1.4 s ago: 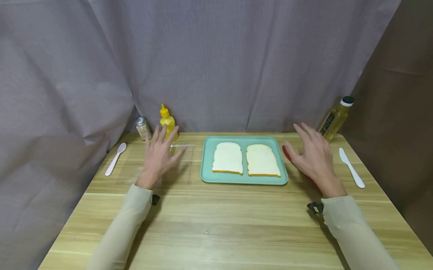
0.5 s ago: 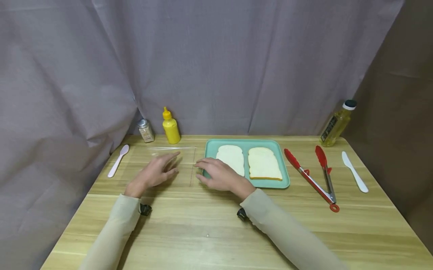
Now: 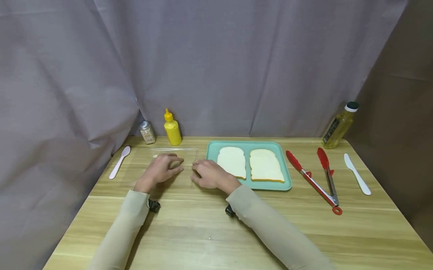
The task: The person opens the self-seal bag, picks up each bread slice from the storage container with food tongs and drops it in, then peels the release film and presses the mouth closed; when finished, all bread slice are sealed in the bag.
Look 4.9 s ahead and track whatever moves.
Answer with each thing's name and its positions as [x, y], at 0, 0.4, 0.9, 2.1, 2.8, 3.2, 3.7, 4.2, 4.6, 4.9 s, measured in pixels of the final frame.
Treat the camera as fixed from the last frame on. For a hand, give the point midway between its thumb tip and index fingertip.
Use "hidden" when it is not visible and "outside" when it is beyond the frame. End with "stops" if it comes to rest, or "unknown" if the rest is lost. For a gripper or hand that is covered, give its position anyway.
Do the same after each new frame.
red and steel food tongs: [320, 180] [320, 180] [320, 180] [320, 180] [320, 180] [320, 180] [320, 181] [317, 184] [301, 188] [287, 194]
left hand: [191, 162] [188, 163] [183, 156] stops
right hand: [200, 171] [199, 171] [200, 170] [206, 164] [264, 155] [310, 162] [326, 183] [324, 181] [308, 188] [295, 192]

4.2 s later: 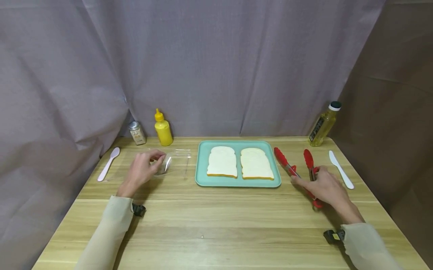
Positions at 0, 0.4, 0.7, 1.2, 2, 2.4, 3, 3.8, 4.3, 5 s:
white bread slice: [256, 164] [256, 164] [256, 164] [256, 164] [257, 156] [256, 156] [253, 151] [253, 151] [253, 149] [250, 147]
red and steel food tongs: [304, 178] [290, 183] [276, 189] [275, 192] [273, 182] [272, 182] [275, 170] [272, 171] [273, 171] [276, 166]
right hand: [311, 177] [296, 184] [284, 188] [283, 190] [281, 183] [278, 184] [282, 171] [281, 176] [281, 170] [287, 168]

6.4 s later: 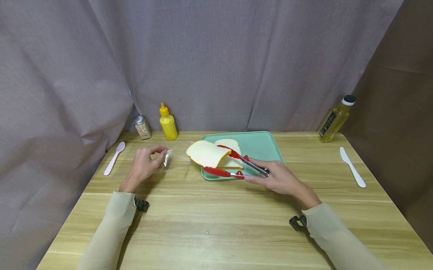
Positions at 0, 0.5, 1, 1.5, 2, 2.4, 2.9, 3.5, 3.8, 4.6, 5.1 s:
white bread slice: [208, 154] [196, 157] [194, 158] [188, 159] [186, 160] [182, 161] [177, 158] [170, 159] [167, 159] [163, 155] [161, 158]
red and steel food tongs: [244, 167] [233, 169] [232, 168] [226, 168] [223, 167] [218, 168] [210, 167] [200, 168] [197, 168] [193, 166] [190, 168]
left hand: [175, 150] [175, 150] [176, 151] [177, 152] [177, 150] [178, 148] [179, 148] [179, 148] [179, 148] [184, 150] [187, 149]
right hand: [254, 168] [243, 169] [242, 169] [236, 168] [232, 167] [228, 169] [220, 167] [209, 167] [207, 168] [203, 168] [202, 173]

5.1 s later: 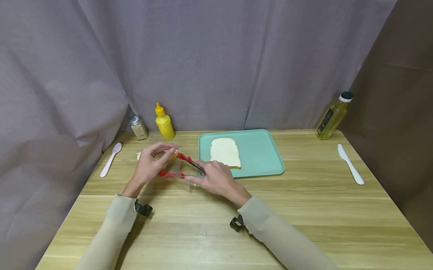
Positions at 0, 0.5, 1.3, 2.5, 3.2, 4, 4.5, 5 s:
white bread slice: [225, 153] [225, 153] [225, 153] [225, 153] [229, 151] [232, 148] [231, 145] [223, 143]
red and steel food tongs: [186, 168] [186, 168] [194, 166] [235, 166] [252, 165] [255, 167] [258, 162] [257, 160]
left hand: [183, 149] [188, 153] [185, 152] [169, 143] [169, 144] [173, 147] [180, 151] [180, 152]
right hand: [198, 173] [197, 170] [204, 166] [246, 167] [263, 167] [265, 168] [267, 163] [267, 162]

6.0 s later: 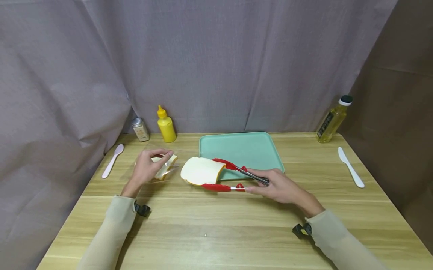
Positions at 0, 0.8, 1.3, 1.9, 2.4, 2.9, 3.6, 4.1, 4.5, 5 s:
white bread slice: [202, 171] [183, 167] [174, 166] [166, 164] [160, 162] [156, 161] [156, 161] [158, 161] [158, 160] [162, 162]
red and steel food tongs: [244, 179] [221, 174] [209, 173] [198, 171] [192, 170] [185, 169] [186, 168] [186, 168] [187, 166] [190, 165]
right hand: [253, 179] [231, 174] [219, 173] [207, 170] [202, 170] [197, 171] [197, 169] [199, 171] [198, 169] [201, 168]

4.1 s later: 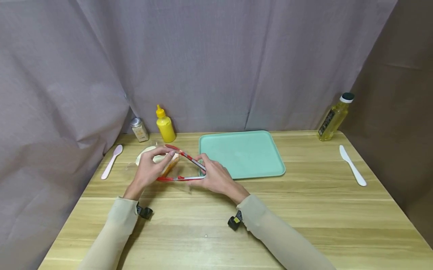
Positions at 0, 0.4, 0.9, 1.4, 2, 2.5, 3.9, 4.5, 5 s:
white bread slice: hidden hidden [162, 170] [164, 170] [164, 170] [161, 169] [154, 169] [148, 169] [149, 170]
white bread slice: [157, 161] [158, 161] [161, 162] [164, 162] [164, 163] [161, 163] [153, 162] [145, 163] [148, 165]
red and steel food tongs: [185, 168] [187, 166] [189, 165] [203, 165] [227, 168] [267, 158] [315, 163] stops
left hand: [182, 153] [180, 152] [178, 150] [179, 149] [172, 146] [169, 144] [183, 159] [175, 156] [172, 140]
right hand: [198, 172] [198, 169] [200, 168] [214, 168] [239, 172] [277, 161] [324, 162] [324, 158] [286, 147]

